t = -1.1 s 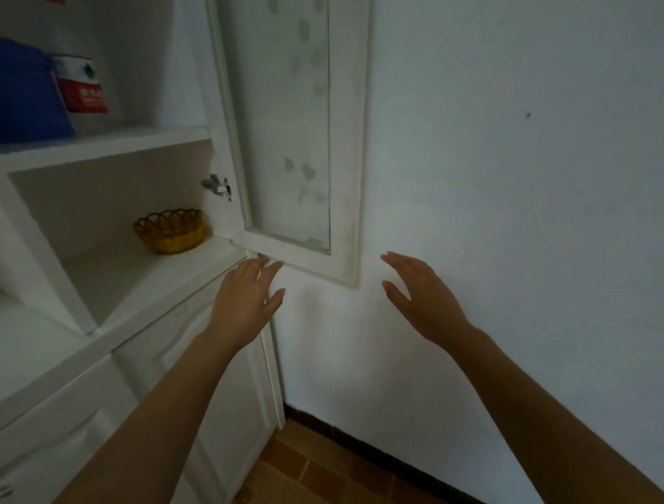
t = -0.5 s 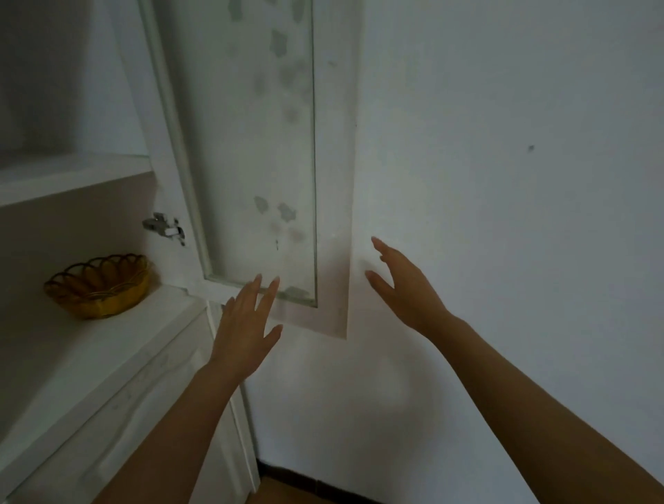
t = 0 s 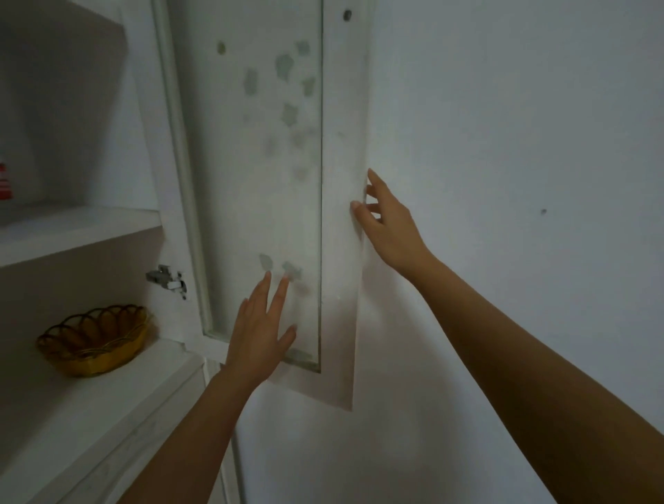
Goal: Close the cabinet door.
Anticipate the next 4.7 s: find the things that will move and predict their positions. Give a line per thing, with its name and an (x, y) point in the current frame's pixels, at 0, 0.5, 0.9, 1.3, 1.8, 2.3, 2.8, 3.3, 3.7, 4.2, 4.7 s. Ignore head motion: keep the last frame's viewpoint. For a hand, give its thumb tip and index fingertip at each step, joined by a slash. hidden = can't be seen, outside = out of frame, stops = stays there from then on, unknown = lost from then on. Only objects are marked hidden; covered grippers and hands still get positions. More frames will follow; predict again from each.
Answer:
white glass-paneled cabinet door: (261, 156) (261, 155) (251, 164) (210, 159) (118, 167) (30, 146) outside outside outside outside outside
left hand: (296, 323)/(283, 274) (304, 298)/(288, 251) (295, 308)/(277, 258) (251, 331)/(232, 276) (108, 397)/(110, 332) outside outside outside outside outside outside
right hand: (353, 198)/(368, 165) (358, 180)/(356, 171) (343, 186)/(344, 171) (272, 206)/(286, 158) (49, 232)/(101, 136) outside outside outside outside outside outside

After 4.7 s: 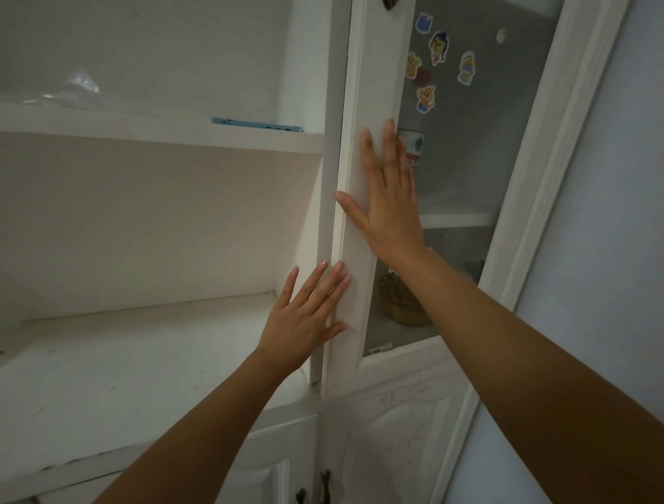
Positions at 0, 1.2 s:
left hand: (345, 320)/(344, 271) (331, 327)/(334, 270)
right hand: (335, 187)/(370, 130) (384, 204)/(388, 158)

